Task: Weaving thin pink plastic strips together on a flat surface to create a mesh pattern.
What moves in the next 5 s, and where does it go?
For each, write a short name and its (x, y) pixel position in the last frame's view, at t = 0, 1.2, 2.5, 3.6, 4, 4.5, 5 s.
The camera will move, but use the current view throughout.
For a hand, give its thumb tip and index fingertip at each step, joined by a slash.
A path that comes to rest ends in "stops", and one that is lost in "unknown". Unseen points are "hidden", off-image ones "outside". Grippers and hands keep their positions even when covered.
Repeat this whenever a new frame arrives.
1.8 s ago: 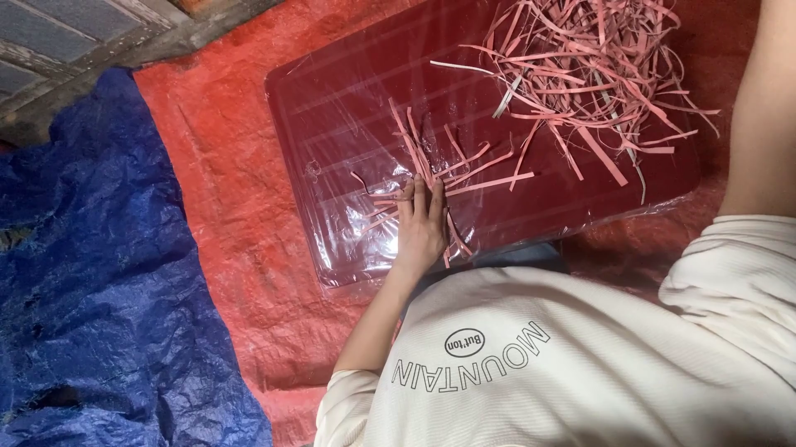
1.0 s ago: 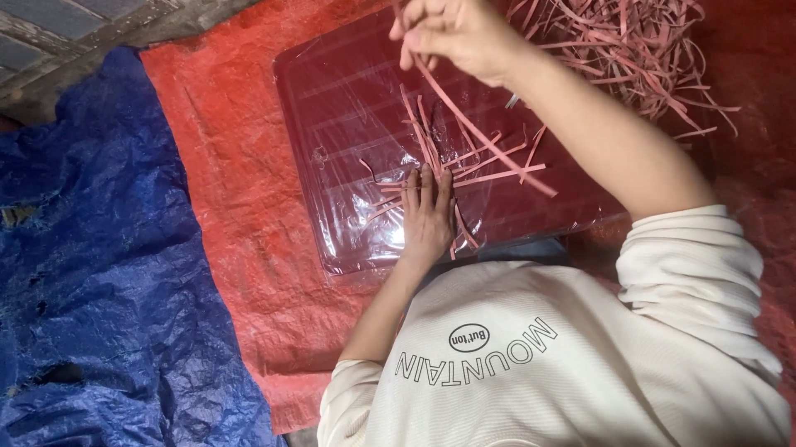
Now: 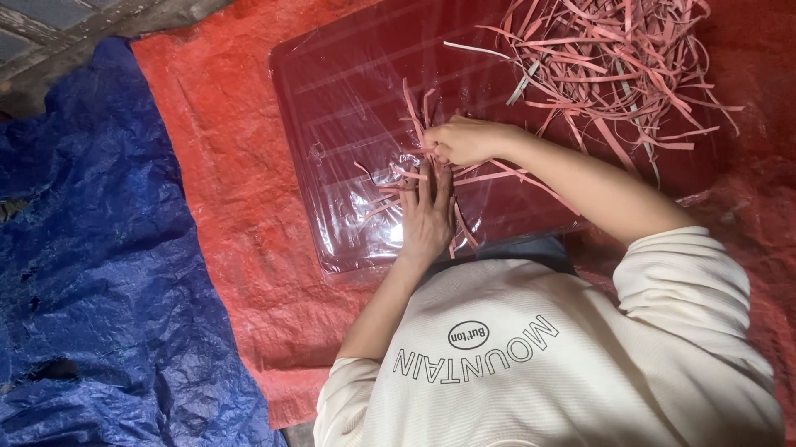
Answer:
long pink plastic strip: (488, 159) (443, 134) (443, 128) (454, 134) (463, 156) (451, 143) (439, 123)
right hand: (440, 149)/(441, 152) (421, 120)/(417, 126) (426, 138)/(418, 137) (427, 134)/(425, 142) (442, 149)/(442, 156) (427, 144)/(424, 148) (424, 129)/(408, 114)

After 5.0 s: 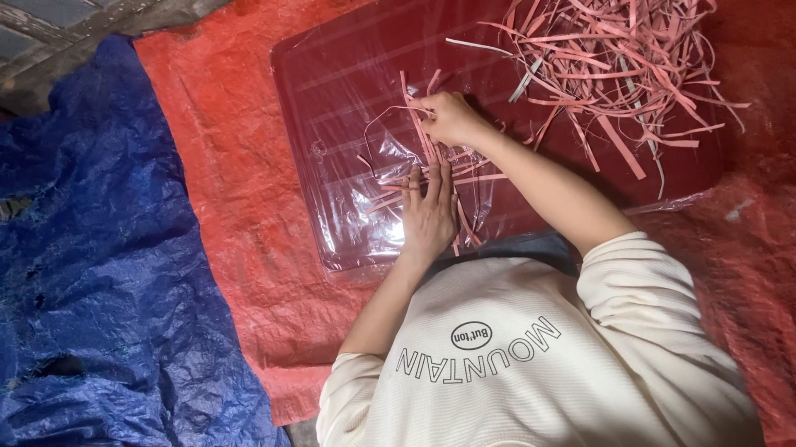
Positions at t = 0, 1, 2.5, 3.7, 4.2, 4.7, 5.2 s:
long pink plastic strip: (442, 120) (456, 113) (472, 126) (469, 125) (474, 125) (469, 122) (460, 114)
right hand: (426, 126)/(410, 112) (422, 123)/(423, 102) (427, 123)/(425, 127) (457, 108)/(456, 120) (468, 107)/(481, 119) (444, 110)/(425, 108) (423, 97)/(429, 110)

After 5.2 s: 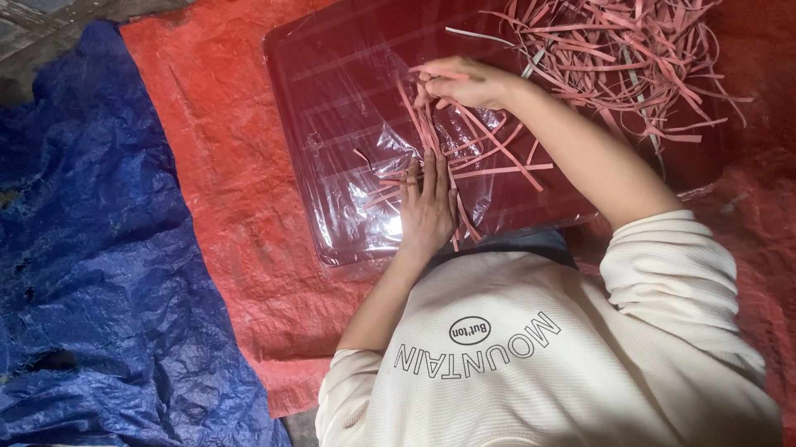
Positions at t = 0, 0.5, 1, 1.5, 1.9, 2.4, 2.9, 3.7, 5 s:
long pink plastic strip: (460, 107) (483, 130) (467, 129) (454, 128) (447, 128) (437, 116) (438, 108) (435, 103) (460, 125)
right hand: (421, 89)/(428, 102) (422, 126)/(414, 132) (428, 129)/(433, 142) (428, 118)/(422, 125) (427, 108)/(419, 115) (421, 105)/(420, 114) (415, 99)/(423, 108) (415, 97)/(413, 104) (442, 133)/(441, 140)

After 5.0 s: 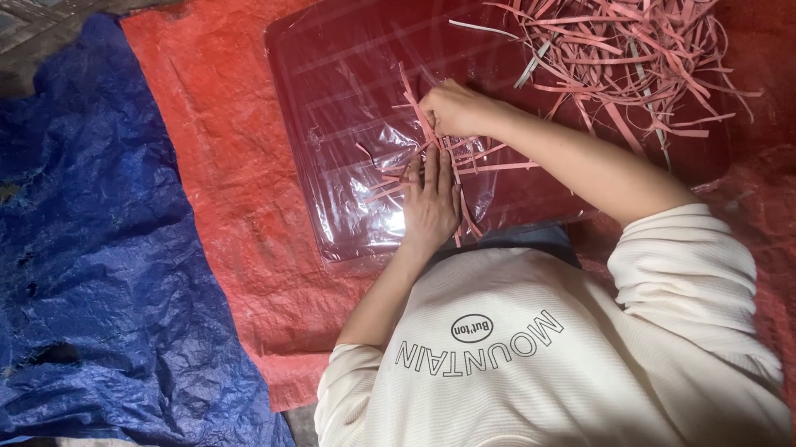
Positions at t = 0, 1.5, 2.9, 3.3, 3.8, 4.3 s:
long pink plastic strip: (463, 119) (462, 134) (468, 137) (470, 139) (473, 137) (480, 137)
right hand: (445, 127)/(444, 134) (418, 153)/(414, 155) (416, 127)/(407, 129) (436, 128)/(411, 120) (455, 133)/(446, 132) (464, 136)/(458, 142)

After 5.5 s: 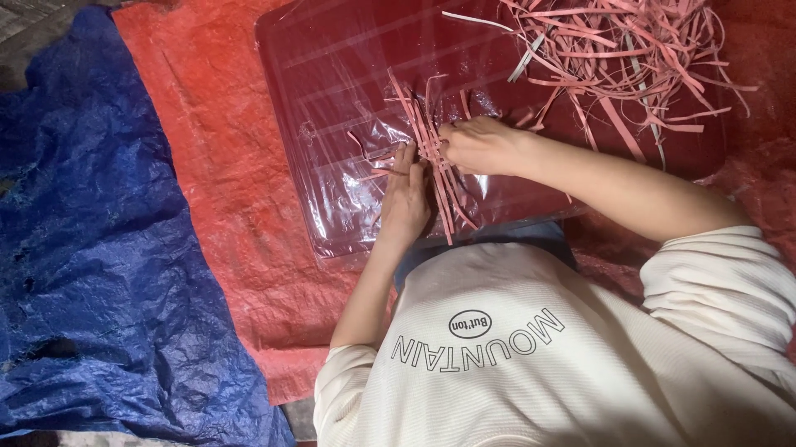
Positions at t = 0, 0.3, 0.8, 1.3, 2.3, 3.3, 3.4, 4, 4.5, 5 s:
left hand: (431, 180)/(426, 168) (428, 181)/(422, 163) (426, 169)/(424, 163) (420, 172)/(420, 167) (422, 168)/(421, 163) (427, 170)/(425, 166) (426, 172)/(425, 167) (424, 166)/(424, 160) stops
right hand: (464, 165)/(458, 152) (458, 163)/(457, 154) (450, 154)/(454, 157) (451, 182)/(434, 165) (455, 139)/(448, 135) (455, 171)/(455, 159) (453, 170)/(456, 161) (449, 164)/(452, 162) (449, 164)/(450, 153) (451, 164)/(449, 152)

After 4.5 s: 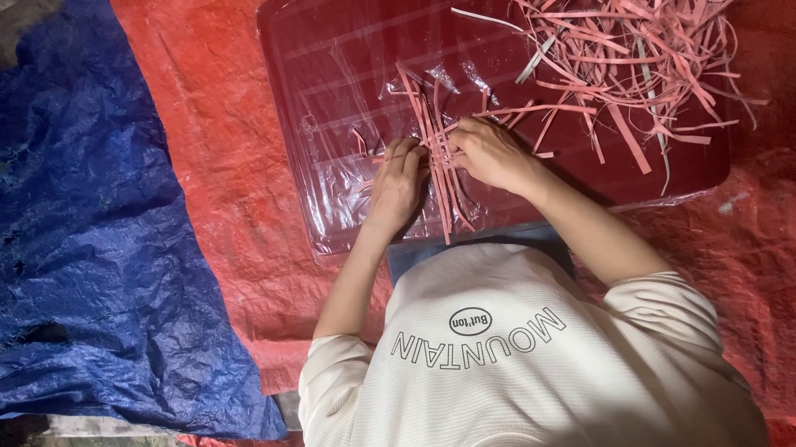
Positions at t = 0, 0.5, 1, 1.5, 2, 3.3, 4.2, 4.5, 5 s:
left hand: (429, 169)/(426, 150) (429, 169)/(425, 156) (428, 167)/(424, 160) (428, 167)/(421, 162) (429, 169)/(425, 168) (427, 175)/(428, 165) (429, 169)/(422, 162) (427, 169)/(422, 165) (426, 171)/(418, 157)
right hand: (453, 165)/(455, 154) (455, 166)/(454, 152) (454, 167)/(452, 151) (459, 171)/(454, 153) (462, 169)/(460, 157) (458, 166)/(468, 168) (455, 160)/(451, 153) (456, 162)/(453, 155) (458, 166)/(455, 143)

